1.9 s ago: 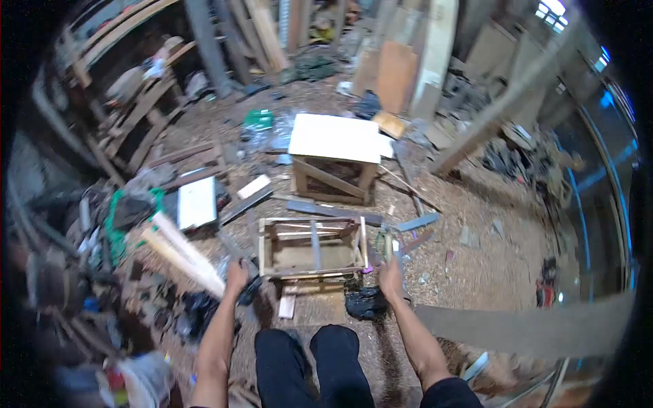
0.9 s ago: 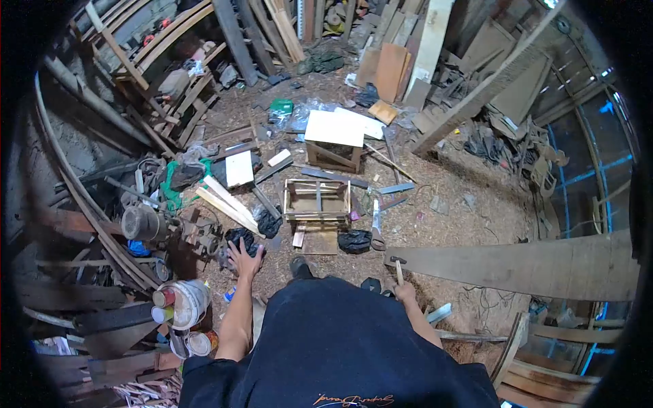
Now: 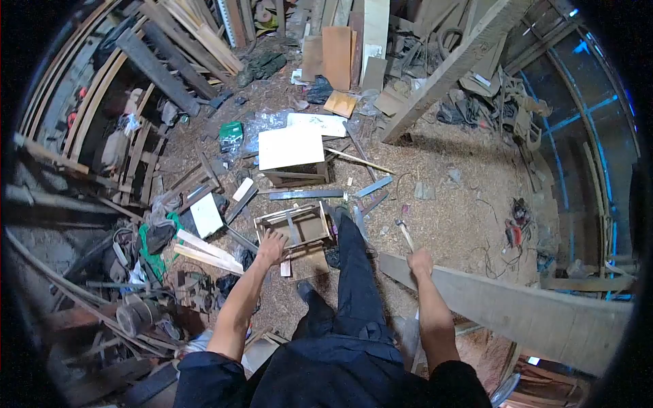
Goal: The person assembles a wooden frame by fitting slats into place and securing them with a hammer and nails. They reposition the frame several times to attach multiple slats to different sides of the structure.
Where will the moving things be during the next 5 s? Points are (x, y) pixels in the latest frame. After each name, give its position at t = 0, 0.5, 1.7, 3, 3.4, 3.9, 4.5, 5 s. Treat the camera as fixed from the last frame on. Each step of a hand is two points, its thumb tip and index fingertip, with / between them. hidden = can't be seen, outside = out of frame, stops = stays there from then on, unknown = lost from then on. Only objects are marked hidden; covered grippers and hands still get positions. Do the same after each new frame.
hammer with wooden handle: (407, 237) (388, 166) (405, 165) (320, 215) (317, 211) (339, 217) (325, 211) (327, 212)
long pale wooden slat: (359, 160) (359, 160) (381, 167) (299, 230) (300, 225) stops
left hand: (290, 253)/(286, 236) (341, 158)/(340, 157) (347, 156)/(342, 153) (258, 239)/(256, 238) stops
right hand: (411, 253)/(418, 256) (392, 173)/(393, 172) (403, 173)/(404, 172) (320, 223)/(322, 220) (319, 219)/(320, 213) (332, 220)/(333, 221) (326, 219)/(327, 212) (326, 221)/(328, 212)

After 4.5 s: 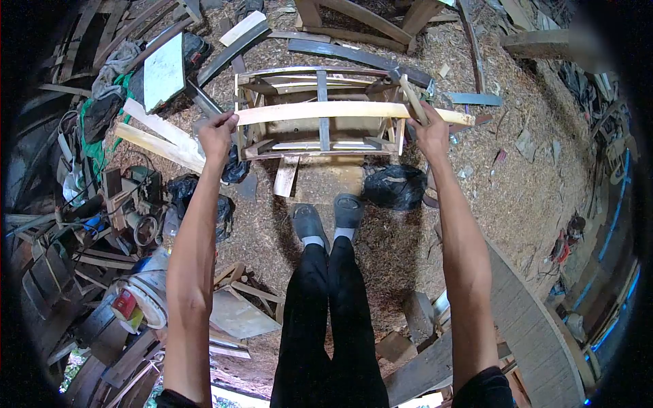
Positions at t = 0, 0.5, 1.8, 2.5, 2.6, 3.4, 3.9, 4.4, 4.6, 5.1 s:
hammer with wooden handle: (414, 102) (417, 105) (414, 101) (414, 101) (413, 101) (433, 105) (410, 142) (405, 136) (400, 135) (432, 113)
left hand: (235, 116)/(232, 114) (236, 116)/(233, 116) (234, 116)/(233, 116) (235, 120)/(232, 118) (236, 119)/(233, 118) (236, 118)/(234, 119) (240, 133)/(236, 127) (238, 133)/(235, 130) (239, 133)/(233, 124) (236, 116)/(234, 116)
right hand: (411, 120)/(417, 104) (409, 123)/(419, 106) (408, 120)/(418, 107) (408, 120)/(420, 109) (408, 121)/(421, 110) (424, 118)/(432, 109) (403, 153)/(410, 147) (401, 154)/(406, 142) (400, 154)/(404, 140) (422, 124)/(428, 120)

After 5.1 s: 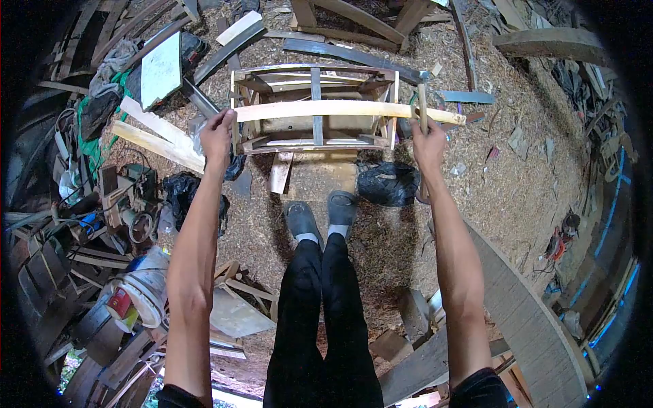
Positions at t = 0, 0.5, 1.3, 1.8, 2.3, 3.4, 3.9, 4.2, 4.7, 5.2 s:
hammer with wooden handle: (423, 108) (407, 104) (400, 105) (357, 196) (266, 211) (179, 194) (166, 201) (150, 183) (280, 88) (334, 94)
long pale wooden slat: (350, 107) (349, 108) (342, 107) (341, 97) stops
left hand: (231, 111)/(230, 112) (233, 111)/(228, 110) (227, 115)/(224, 111) (240, 210)/(243, 211) (242, 247)/(239, 247) (184, 199)/(181, 198) (170, 208)/(168, 203) (157, 188)/(156, 180) (266, 121)/(262, 110) (290, 99)/(289, 93)
right hand: (414, 119)/(419, 115) (400, 119)/(404, 113) (395, 121)/(399, 113) (362, 208)/(365, 200) (271, 223)/(277, 216) (187, 196)/(185, 191) (174, 207)/(172, 200) (160, 196)/(164, 183) (265, 109)/(283, 95) (325, 110)/(335, 97)

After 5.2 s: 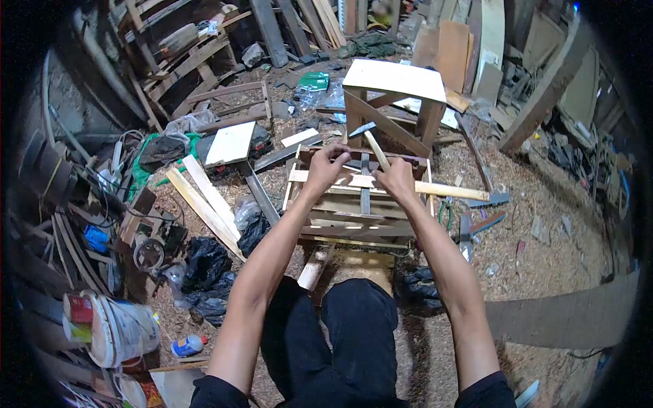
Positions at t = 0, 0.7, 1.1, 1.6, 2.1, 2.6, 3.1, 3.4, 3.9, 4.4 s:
hammer with wooden handle: (382, 160) (386, 169) (387, 169) (396, 192) (388, 200) (388, 200) (388, 198) (388, 196) (394, 203) (395, 202)
small metal nail: (348, 156) (368, 177) (367, 179) stops
left hand: (348, 154)/(348, 152) (364, 176)/(363, 172) (364, 182)/(362, 176) (363, 184)/(362, 177) (363, 182)/(361, 177) (364, 182)/(361, 176) (363, 182)/(361, 177) (365, 182)/(362, 176) (362, 182)/(362, 176) (356, 161)/(346, 138)
right hand: (374, 172)/(382, 166) (373, 182)/(381, 180) (377, 179)/(386, 180) (392, 192)/(396, 196) (384, 205)/(392, 203) (384, 205)/(391, 203) (385, 203)/(391, 201) (386, 203)/(392, 201) (393, 208)/(399, 206) (393, 210)/(400, 211)

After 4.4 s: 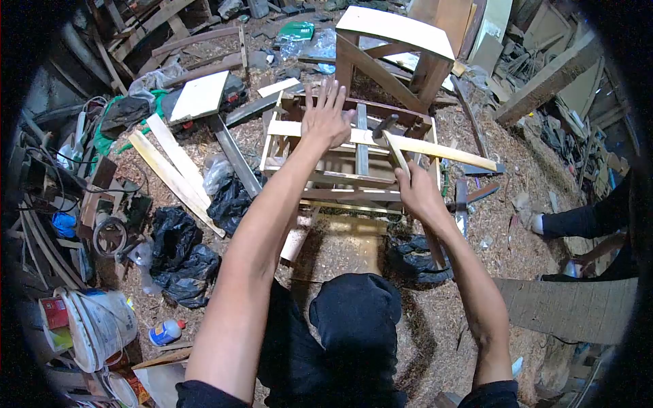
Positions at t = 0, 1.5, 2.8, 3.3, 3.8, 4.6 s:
hammer with wooden handle: (402, 163) (401, 144) (395, 146) (388, 163) (396, 147) (389, 145)
right hand: (400, 172)/(406, 174) (397, 156)/(407, 161) (391, 162)/(399, 170) (387, 171)/(397, 174) (393, 161)/(400, 167) (388, 156)/(395, 164)

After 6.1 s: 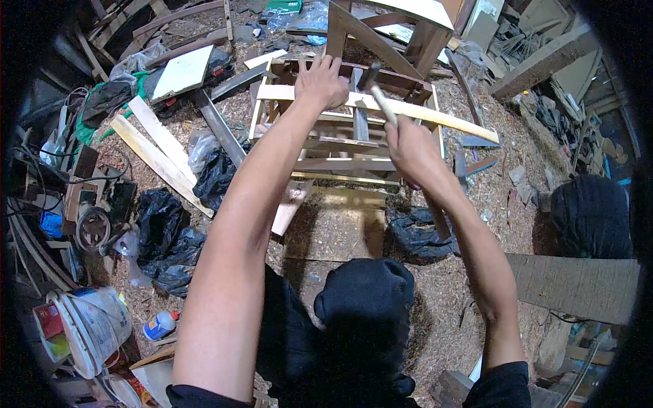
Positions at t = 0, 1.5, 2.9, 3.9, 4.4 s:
hammer with wooden handle: (390, 116) (392, 123) (381, 140) (398, 129) (392, 138)
right hand: (388, 125)/(397, 133) (393, 134)/(402, 138) (387, 167)/(395, 173) (404, 153)/(411, 165) (400, 159)/(408, 170)

